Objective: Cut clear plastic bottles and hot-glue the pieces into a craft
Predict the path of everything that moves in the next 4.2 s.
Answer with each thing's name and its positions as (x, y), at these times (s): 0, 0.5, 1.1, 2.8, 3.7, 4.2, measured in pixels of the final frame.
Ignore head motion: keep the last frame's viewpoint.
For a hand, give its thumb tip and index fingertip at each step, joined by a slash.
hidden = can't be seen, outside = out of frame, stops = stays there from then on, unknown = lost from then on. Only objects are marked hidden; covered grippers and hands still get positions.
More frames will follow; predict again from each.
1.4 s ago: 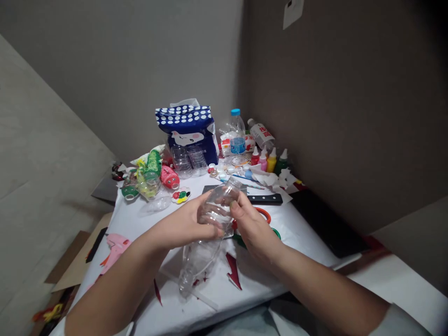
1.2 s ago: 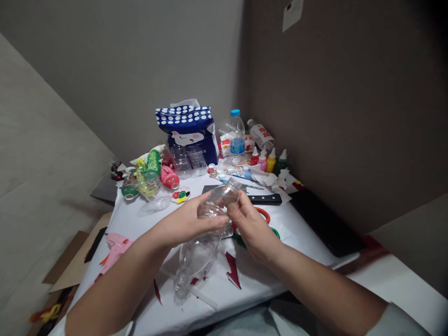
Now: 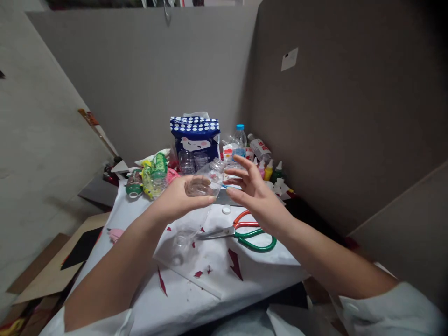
clear cut plastic bottle piece: (203, 189) (204, 197) (208, 199) hidden (198, 211) (195, 209)
left hand: (217, 198)/(212, 186) (223, 213)/(221, 193) (217, 218)/(216, 198) unknown
right hand: (227, 188)/(234, 158) (219, 197)/(219, 173) (229, 191)/(225, 181) (204, 194)/(204, 194) (230, 212)/(226, 214) (226, 211)/(224, 213)

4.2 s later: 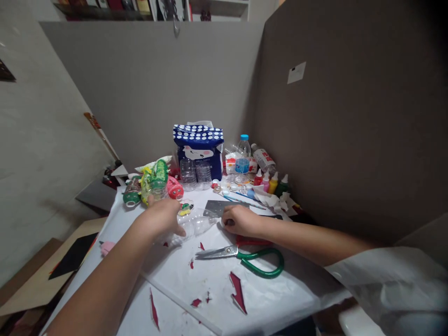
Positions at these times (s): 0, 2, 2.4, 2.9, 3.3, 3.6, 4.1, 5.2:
red and green scissors: (239, 252) (239, 252) (239, 252) (239, 252) (239, 252) (239, 252) (236, 253) (259, 216)
cleaver with black handle: (224, 208) (224, 208) (224, 208) (224, 208) (227, 211) (233, 208) (238, 215) (238, 215)
left hand: (184, 234)/(178, 219) (180, 238)/(179, 228) (180, 235)/(177, 225) (180, 238)/(177, 225) (182, 239)/(176, 226) (181, 240)/(178, 224) (180, 239)/(177, 220) (178, 230)/(175, 219)
right hand: (228, 227)/(226, 229) (254, 205)/(251, 198) (237, 190)/(237, 184) (211, 206)/(208, 193) (233, 220)/(231, 209) (241, 214)/(241, 207) (243, 265)/(235, 252) (239, 244)/(234, 221)

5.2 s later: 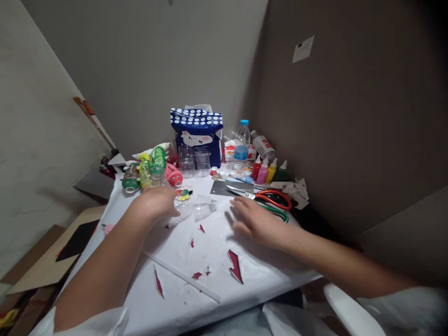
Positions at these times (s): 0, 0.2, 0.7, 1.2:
left hand: (178, 212)/(174, 203) (178, 211)/(173, 203) (180, 206)/(170, 202) (181, 202)/(172, 203)
right hand: (236, 225)/(231, 204) (218, 276)/(213, 226) (242, 315)/(213, 278) (330, 313)/(324, 319)

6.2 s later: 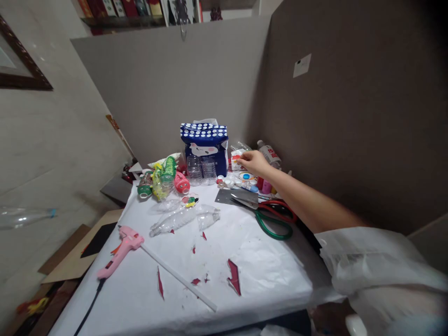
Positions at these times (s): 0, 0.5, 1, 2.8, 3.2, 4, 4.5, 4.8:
water bottle with blue label: hidden hidden (196, 202) (195, 247) (191, 234) (216, 227) (197, 198) (192, 196)
red and green scissors: (258, 207) (258, 207) (258, 207) (251, 215) (258, 213) (276, 183) (253, 252) (245, 256)
right hand: (235, 162)/(236, 159) (200, 197)/(201, 168) (241, 199)/(238, 185) (267, 228)/(260, 223) (260, 226)/(263, 211) (250, 187)/(249, 189) (273, 277)/(239, 271) (279, 260)/(235, 299)

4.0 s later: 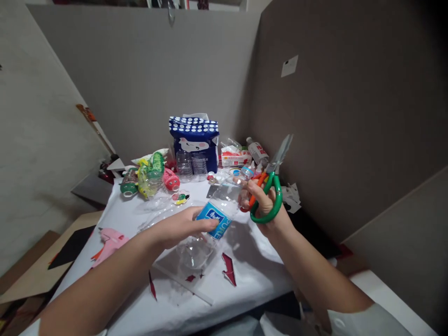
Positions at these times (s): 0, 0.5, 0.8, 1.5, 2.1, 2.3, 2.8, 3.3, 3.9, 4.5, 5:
water bottle with blue label: (213, 221) (192, 193) (188, 191) (190, 201) (191, 203) (192, 200) (186, 195) (181, 184) (214, 220) (213, 217) (219, 216)
red and green scissors: (270, 175) (251, 243) (244, 248) (240, 258) (240, 260) (238, 256) (245, 251) (248, 220) (262, 227) stops
left hand: (219, 220)/(221, 225) (201, 208)/(199, 183) (189, 201)/(196, 183) (192, 233)/(198, 190) (198, 233)/(198, 199) (200, 227)/(200, 193) (195, 207)/(193, 195) (179, 179)/(193, 185) (223, 219)/(225, 224) (216, 219)/(195, 247) (210, 222)/(207, 237)
right hand: (246, 180)/(244, 182) (274, 263)/(238, 263) (278, 247)/(234, 290) (265, 233)/(243, 322) (256, 238)/(241, 319) (252, 239)/(247, 320) (258, 246)/(253, 299) (255, 228)/(260, 229) (221, 222)/(223, 195) (217, 225)/(217, 188) (221, 223)/(222, 190)

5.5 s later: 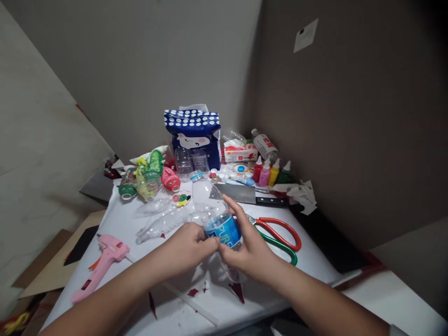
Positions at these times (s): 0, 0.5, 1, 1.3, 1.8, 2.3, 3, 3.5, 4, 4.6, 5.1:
water bottle with blue label: (223, 231) (222, 232) (226, 227) (224, 227) (222, 228) (223, 230) (227, 229) (243, 225) (222, 235) (238, 224) (222, 227)
left hand: (216, 241)/(199, 252) (212, 246)/(202, 254) (209, 240)/(203, 247) (213, 238)/(201, 249) (211, 242)/(203, 251) (201, 242)/(191, 251) (214, 220)/(203, 240) (207, 227)/(209, 235) (216, 231)/(203, 247) (204, 229)/(208, 237) (205, 220)/(202, 243)
right hand: (220, 245)/(223, 197) (221, 251)/(224, 202) (220, 240)/(232, 194) (220, 243)/(227, 195) (220, 243)/(225, 196) (218, 245)/(226, 196) (227, 239)/(229, 194) (257, 219)/(229, 199) (230, 232)/(220, 200) (251, 222)/(229, 203) (225, 228)/(220, 204)

